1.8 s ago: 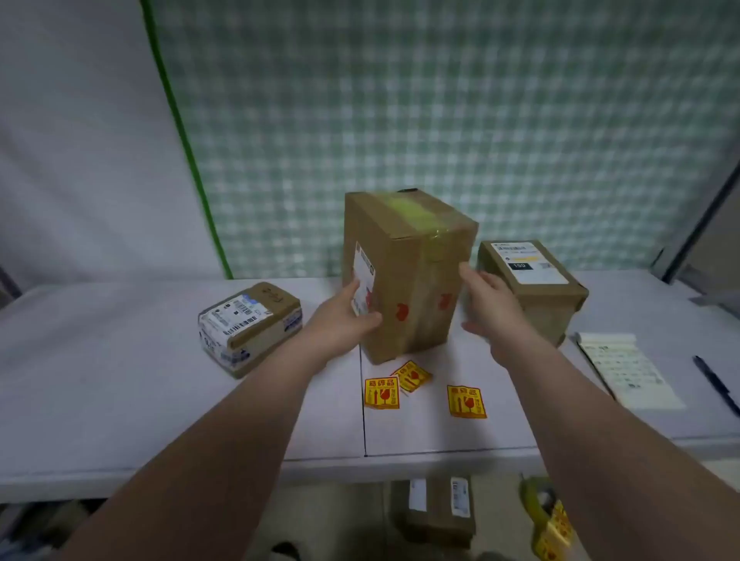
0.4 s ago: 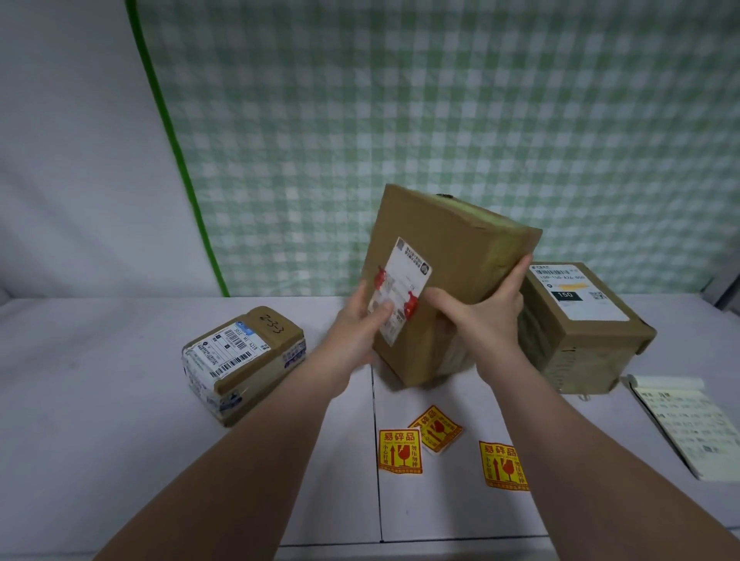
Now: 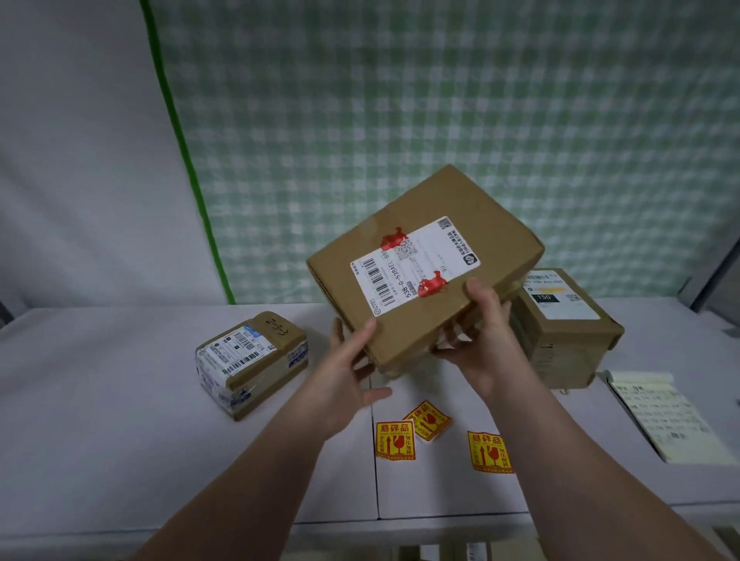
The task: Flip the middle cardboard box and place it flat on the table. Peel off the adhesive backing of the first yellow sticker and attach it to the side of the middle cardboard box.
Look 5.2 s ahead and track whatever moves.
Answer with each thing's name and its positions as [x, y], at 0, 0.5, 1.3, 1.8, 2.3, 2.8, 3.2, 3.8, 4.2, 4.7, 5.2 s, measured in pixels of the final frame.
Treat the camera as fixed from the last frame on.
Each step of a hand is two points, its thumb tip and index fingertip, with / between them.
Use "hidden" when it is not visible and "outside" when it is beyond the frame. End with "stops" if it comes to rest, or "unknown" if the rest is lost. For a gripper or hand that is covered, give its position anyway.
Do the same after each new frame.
large cardboard box with red-printed tape: [424, 268] [434, 253] [426, 309] [419, 292] [412, 282] [398, 301] [392, 304] [398, 309] stops
yellow fragile sticker: [394, 440] [394, 440] [394, 440] [394, 440] [394, 440] [394, 440] [394, 440] [394, 440] [399, 442] [383, 457] [384, 468]
left hand: [382, 321]/[362, 310] [378, 317]/[377, 296] [324, 290]/[347, 309] [403, 270]/[422, 310] [393, 275]/[393, 294] [400, 279]/[349, 304] [348, 295]/[329, 306] [378, 377]/[371, 362] [386, 432]/[389, 424] [367, 423]/[385, 428] [374, 438]/[369, 420]
right hand: [461, 285]/[483, 289] [479, 282]/[493, 278] [578, 269]/[489, 302] [452, 281]/[430, 308] [455, 272]/[421, 306] [443, 286]/[440, 317] [463, 269]/[442, 295] [452, 357]/[451, 357] [424, 426]/[415, 419] [407, 433]/[405, 441] [408, 458]/[403, 477]

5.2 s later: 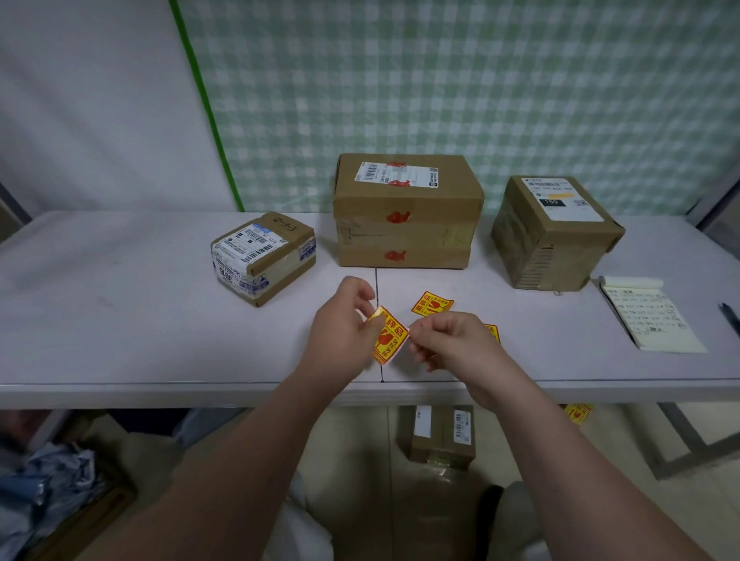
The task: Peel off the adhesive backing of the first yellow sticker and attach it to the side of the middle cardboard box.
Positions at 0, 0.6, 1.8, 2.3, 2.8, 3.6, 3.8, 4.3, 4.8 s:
yellow fragile sticker: [388, 335] [409, 330] hidden [426, 344] [435, 350] [432, 343] [438, 352] [440, 349] [428, 346]
white sticker backing paper: hidden hidden hidden [431, 329] [440, 333] [443, 340] [450, 349] [454, 347] [443, 344]
left hand: [380, 313]/[377, 298] [410, 331]/[416, 341] [410, 329]/[418, 342] [418, 324]/[427, 346] [428, 327]/[436, 344] [429, 311]/[445, 338] [442, 325]/[447, 345] [443, 332]/[444, 349] [425, 333]/[433, 345]
right hand: [411, 329]/[405, 342] [417, 335]/[411, 346] [423, 337]/[415, 348] [433, 315]/[421, 345] [437, 315]/[439, 334] [446, 315]/[440, 348] [446, 306]/[431, 341] [447, 313]/[433, 334] [437, 298]/[417, 334]

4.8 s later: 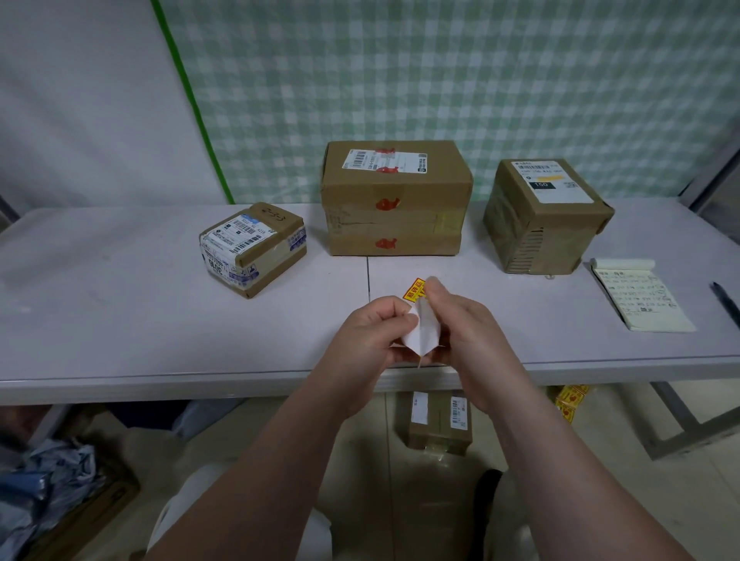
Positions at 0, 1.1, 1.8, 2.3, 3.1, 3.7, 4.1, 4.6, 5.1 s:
yellow fragile sticker: [415, 330] [402, 314] [397, 316] [396, 314] [393, 293] [391, 286] [394, 294] [389, 299] [349, 294]
white sticker backing paper: [430, 327] [420, 313] [414, 318] [415, 314] [423, 284] [431, 284] [437, 297] [440, 301] [420, 297]
left hand: [412, 317]/[420, 329] [398, 281]/[409, 299] [394, 290]/[408, 296] [396, 275]/[416, 289] [386, 260]/[411, 277] [414, 284]/[434, 298] [405, 295]/[427, 288] [394, 298]/[415, 285] [363, 303]/[367, 283]
right hand: [423, 282]/[405, 319] [414, 279]/[402, 295] [402, 285]/[405, 315] [401, 274]/[405, 309] [403, 282]/[393, 297] [418, 272]/[408, 300] [424, 272]/[406, 287] [421, 276]/[411, 281] [416, 300]/[420, 299]

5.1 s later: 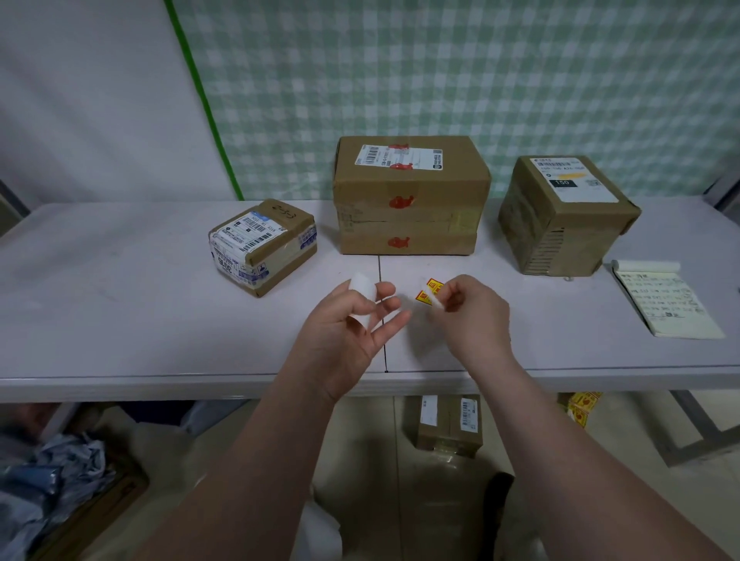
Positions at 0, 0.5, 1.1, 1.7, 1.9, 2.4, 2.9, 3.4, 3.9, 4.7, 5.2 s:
yellow fragile sticker: [363, 296] [383, 297] [404, 293] [404, 230] [404, 215] [402, 202] [399, 199] [398, 196] [397, 189] [399, 195] [399, 195]
white sticker backing paper: [435, 298] hidden hidden [428, 319] stops
left hand: [378, 306]/[383, 286] [408, 303]/[391, 308] [381, 294]/[393, 281] [391, 245]/[393, 232] [394, 223]/[394, 227] [398, 214]/[398, 224] [392, 207]/[393, 216] [390, 196]/[385, 212] [398, 189]/[360, 160] [403, 206]/[367, 175] [402, 215]/[365, 173]
right hand: [431, 302]/[436, 301] [387, 285]/[400, 305] [423, 277]/[412, 290] [421, 222]/[414, 221] [419, 213]/[414, 204] [417, 200]/[426, 199] [414, 201]/[423, 200] [410, 190]/[429, 196] [402, 190]/[430, 154] [405, 203]/[431, 163] [398, 212]/[430, 165]

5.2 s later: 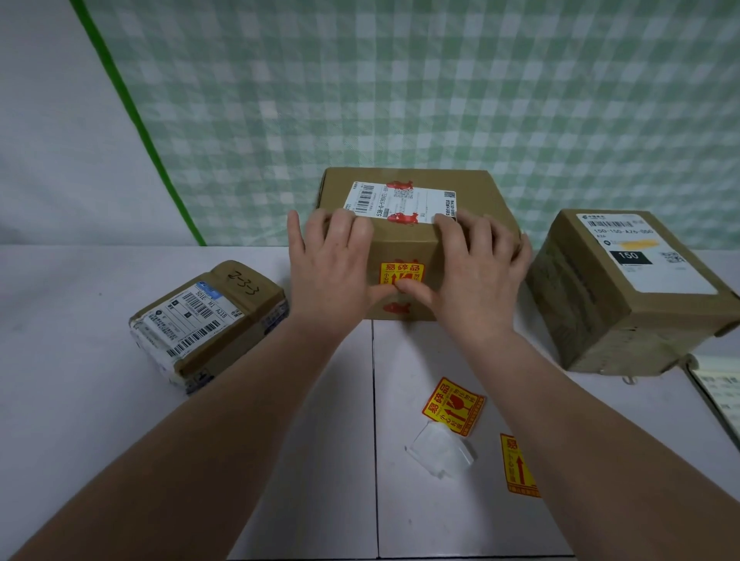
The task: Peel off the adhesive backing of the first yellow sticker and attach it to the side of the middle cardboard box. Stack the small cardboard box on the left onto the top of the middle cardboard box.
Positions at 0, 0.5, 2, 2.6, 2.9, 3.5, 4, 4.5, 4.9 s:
small cardboard box with blue and white tape: [208, 325] [208, 325] [226, 327] [334, 379] [383, 424] [378, 412] [358, 366] [374, 191] [364, 176]
left hand: [404, 289]/[355, 234] [372, 294]/[359, 224] [223, 368]/[160, 292] [352, 495]/[252, 369] outside/[280, 399] [339, 541]/[247, 348] [300, 486]/[223, 291] [315, 227]/[293, 126] [312, 202]/[282, 137]
right hand: [399, 284]/[443, 223] [428, 284]/[441, 211] [395, 411]/[397, 385] [384, 379]/[392, 345] [449, 383]/[392, 376] [544, 381]/[469, 396] [503, 340]/[454, 367] [462, 179]/[436, 189] [429, 198]/[422, 187]

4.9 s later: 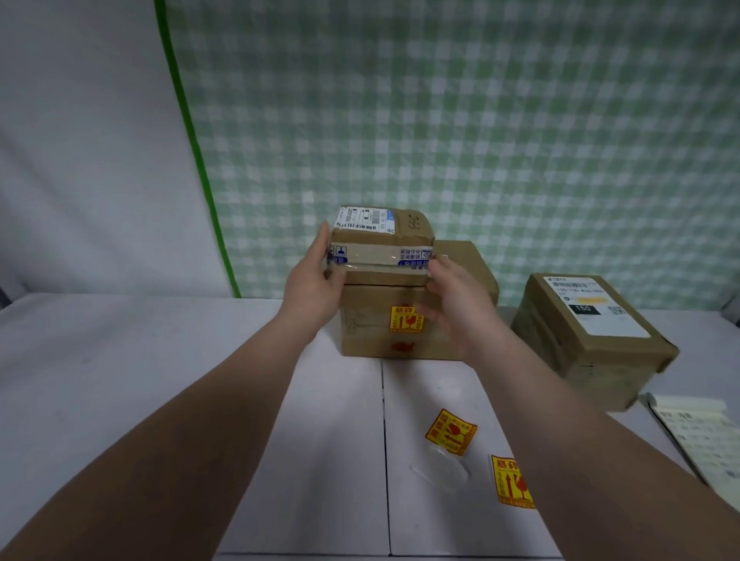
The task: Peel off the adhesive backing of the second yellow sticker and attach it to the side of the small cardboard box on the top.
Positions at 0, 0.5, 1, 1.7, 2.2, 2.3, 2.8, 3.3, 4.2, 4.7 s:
yellow fragile sticker: [451, 431] [451, 432] [467, 405] [414, 410] [420, 443] [421, 443] [420, 444] [419, 454] [423, 465] [427, 481]
left hand: [343, 262]/[323, 218] [412, 396]/[427, 395] [438, 456]/[440, 463] [406, 426]/[409, 409] [413, 439]/[417, 439] [413, 438]/[417, 447] [410, 432]/[421, 458] [410, 411]/[419, 456] [411, 449]/[422, 464] [429, 435]/[431, 466]
right hand: [428, 261]/[422, 254] [461, 425]/[462, 399] [482, 411]/[489, 400] [432, 439]/[424, 430] [424, 440]/[417, 447] [423, 438]/[416, 452] [419, 426]/[423, 456] [423, 423]/[426, 458] [419, 422]/[413, 453] [418, 430]/[418, 461]

